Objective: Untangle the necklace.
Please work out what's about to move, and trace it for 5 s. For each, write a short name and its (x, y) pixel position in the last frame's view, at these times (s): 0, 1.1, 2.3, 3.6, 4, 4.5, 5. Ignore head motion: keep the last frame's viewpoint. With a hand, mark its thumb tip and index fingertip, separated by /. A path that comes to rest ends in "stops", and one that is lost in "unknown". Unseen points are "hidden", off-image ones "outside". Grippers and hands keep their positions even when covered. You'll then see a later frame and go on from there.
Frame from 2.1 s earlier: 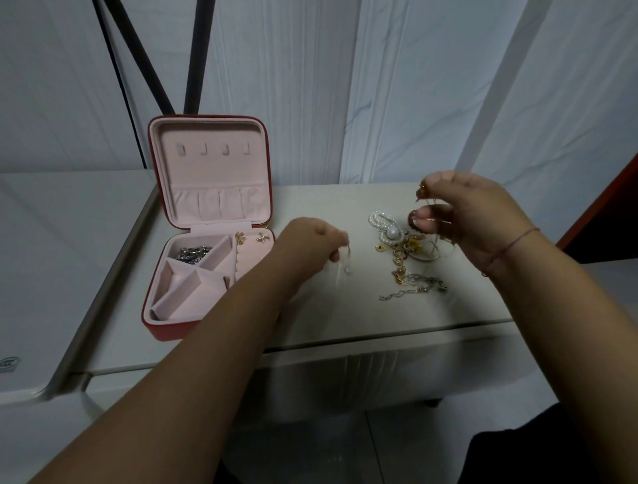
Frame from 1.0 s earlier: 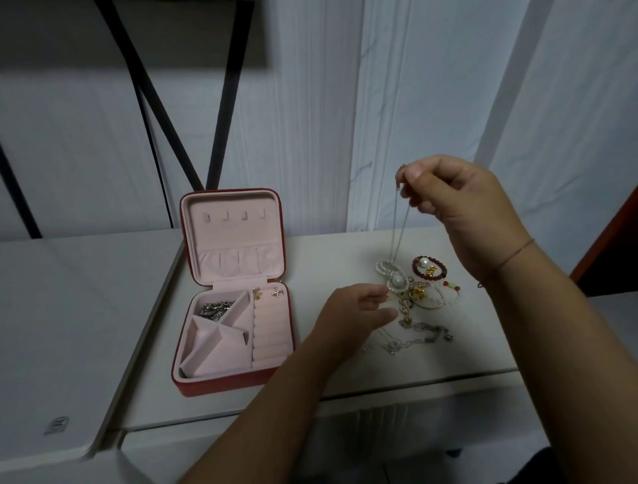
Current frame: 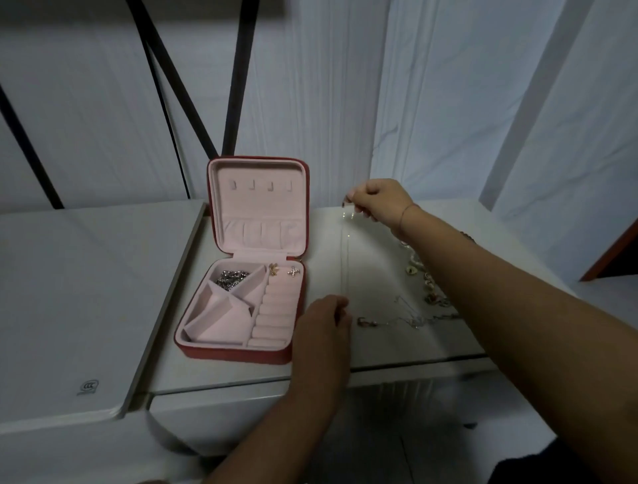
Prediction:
gold pendant necklace: (345, 259) (327, 269) (321, 280) (317, 285) stops
thin silver pendant necklace: (402, 318) (402, 318) (402, 318) (408, 311) (400, 305) (386, 288) (363, 284)
left hand: (347, 307)/(347, 290) (376, 335)/(365, 285) (375, 363)/(361, 302) (375, 308)/(370, 305) (388, 327)/(375, 324) (382, 338)/(391, 319) (370, 356)/(372, 342)
right hand: (349, 195)/(348, 203) (336, 225)/(340, 232) (344, 232)/(330, 228) (398, 293)/(402, 293) (369, 250)/(377, 255) (390, 256)/(363, 244) (366, 246)/(344, 225)

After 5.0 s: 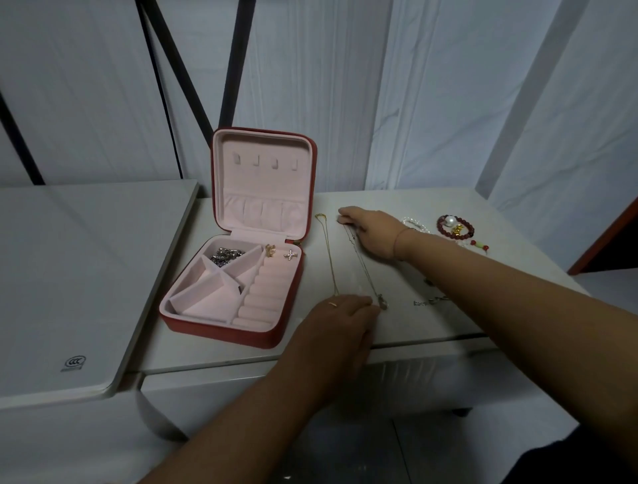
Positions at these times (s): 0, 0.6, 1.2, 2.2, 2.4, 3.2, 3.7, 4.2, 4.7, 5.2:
thin silver pendant necklace: (364, 265) (358, 256) (350, 257) (356, 241) stops
red jewelry box with pink lining: (249, 245) (249, 245) (249, 245) (256, 245) (254, 248) (249, 237) (246, 228) stops
tangled silver chain necklace: (432, 299) (432, 299) (432, 299) (432, 299) (432, 299) (432, 299) (432, 299) (461, 296) (453, 293) (450, 295)
left hand: (374, 334)/(374, 322) (401, 331)/(390, 281) (385, 325)/(376, 281) (251, 250)/(242, 245) (219, 265)/(200, 275) (262, 293)/(212, 256) (268, 267)/(220, 240) (420, 293)/(402, 270) (433, 270)/(429, 264) (433, 281)/(421, 271)
right hand: (366, 229)/(343, 208) (356, 225)/(339, 217) (350, 218)/(335, 213) (299, 263)/(315, 224) (245, 335)/(272, 262) (281, 305)/(289, 243) (286, 284)/(297, 235) (452, 287)/(465, 279) (434, 278)/(435, 282) (437, 292)/(441, 282)

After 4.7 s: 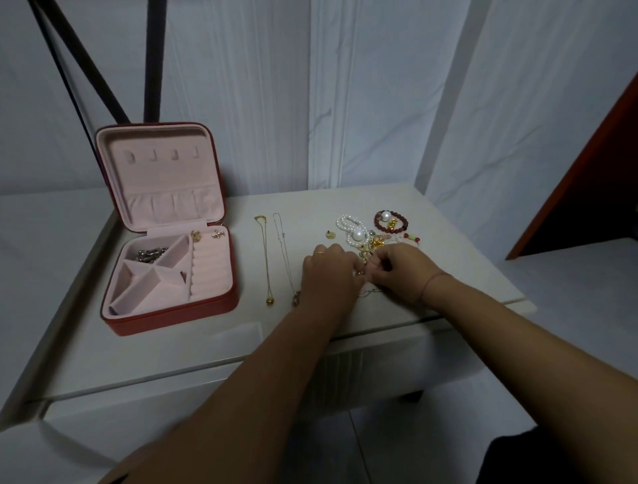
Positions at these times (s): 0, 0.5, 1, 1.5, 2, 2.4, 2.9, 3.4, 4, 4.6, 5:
tangled silver chain necklace: (369, 286) (366, 288) (363, 275) (355, 266) (352, 265) (354, 260) (361, 238) (363, 225) (380, 248) (365, 233) (366, 248)
left hand: (365, 264)/(363, 259) (365, 275)/(355, 266) (376, 269)/(373, 259) (353, 237)/(360, 244) (338, 220)/(352, 243) (322, 207)/(329, 230) (328, 206)/(331, 232) (315, 204)/(325, 209) (330, 226)/(336, 216) (333, 234)/(345, 221) (354, 242)/(358, 237)
right hand: (368, 272)/(369, 276) (371, 285)/(373, 276) (369, 249)/(377, 263) (377, 218)/(370, 227) (359, 213)/(372, 218) (354, 245)/(356, 253) (407, 193)/(404, 220) (425, 194)/(414, 217) (430, 185)/(388, 243) (422, 179)/(379, 220) (397, 213)/(380, 204)

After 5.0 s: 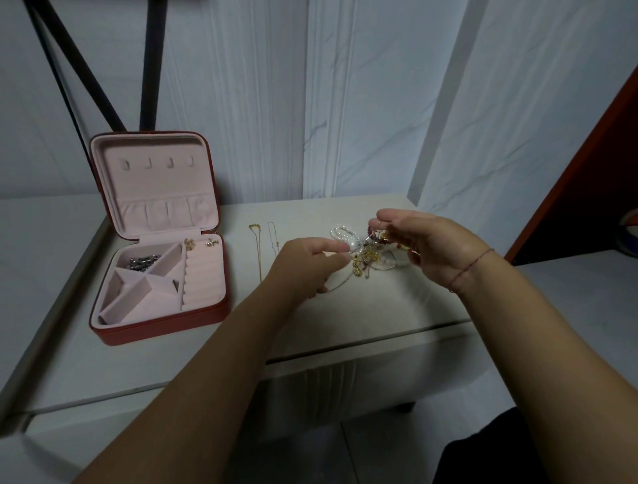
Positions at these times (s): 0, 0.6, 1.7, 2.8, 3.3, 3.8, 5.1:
tangled silver chain necklace: (359, 259) (353, 273) (356, 262) (387, 230) (358, 273) (359, 270) (357, 265)
left hand: (347, 253)/(351, 248) (355, 245)/(363, 248) (288, 212)/(297, 216) (378, 268)/(374, 254) (366, 257)/(371, 255) (359, 246)/(367, 254) (355, 241)/(370, 245)
right hand: (390, 224)/(373, 216) (366, 235)/(364, 224) (433, 244)/(429, 233) (417, 180)/(391, 158) (378, 256)/(371, 265) (371, 244)/(363, 249) (372, 221)/(375, 224)

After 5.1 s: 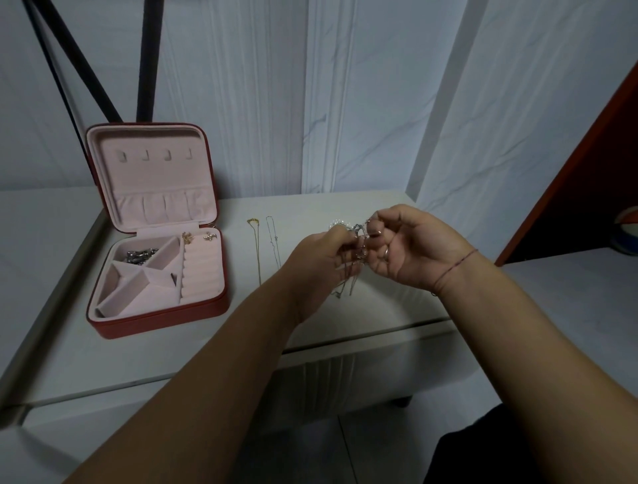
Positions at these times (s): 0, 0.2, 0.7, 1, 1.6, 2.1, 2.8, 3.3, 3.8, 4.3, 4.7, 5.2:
left hand: (354, 235)/(369, 239) (357, 240)/(372, 243) (352, 230)/(369, 240) (348, 229)/(366, 239) (356, 231)/(361, 228) (373, 244)/(374, 236) (350, 223)/(359, 223) (356, 231)/(359, 231) (351, 229)/(356, 226) (344, 229)/(349, 238) (363, 235)/(365, 231) (348, 225)/(348, 227)
right hand: (372, 215)/(375, 219) (366, 210)/(370, 219) (375, 202)/(379, 214) (381, 199)/(383, 209) (380, 191)/(381, 202) (374, 196)/(377, 209) (376, 215)/(375, 223) (361, 225)/(360, 222) (360, 227)/(362, 240) (365, 223)/(368, 238) (367, 217)/(367, 232) (371, 219)/(372, 227)

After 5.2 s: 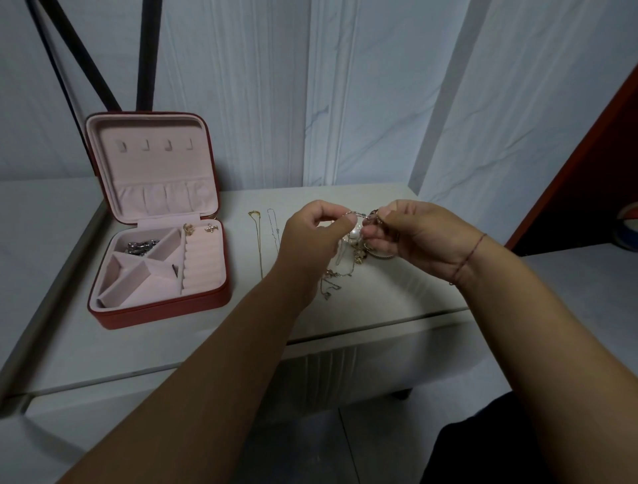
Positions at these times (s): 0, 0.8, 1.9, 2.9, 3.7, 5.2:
tangled silver chain necklace: (349, 257) (347, 258) (356, 241) (351, 252) (358, 257) (356, 257)
left hand: (351, 217)/(350, 219) (337, 224)/(346, 221) (297, 197)/(325, 220) (318, 209)/(341, 219) (356, 221)/(362, 224) (363, 223)/(366, 227)
right hand: (374, 211)/(376, 218) (368, 223)/(365, 220) (382, 221)/(382, 223) (386, 208)/(385, 212) (377, 216)/(376, 225) (393, 193)/(396, 200)

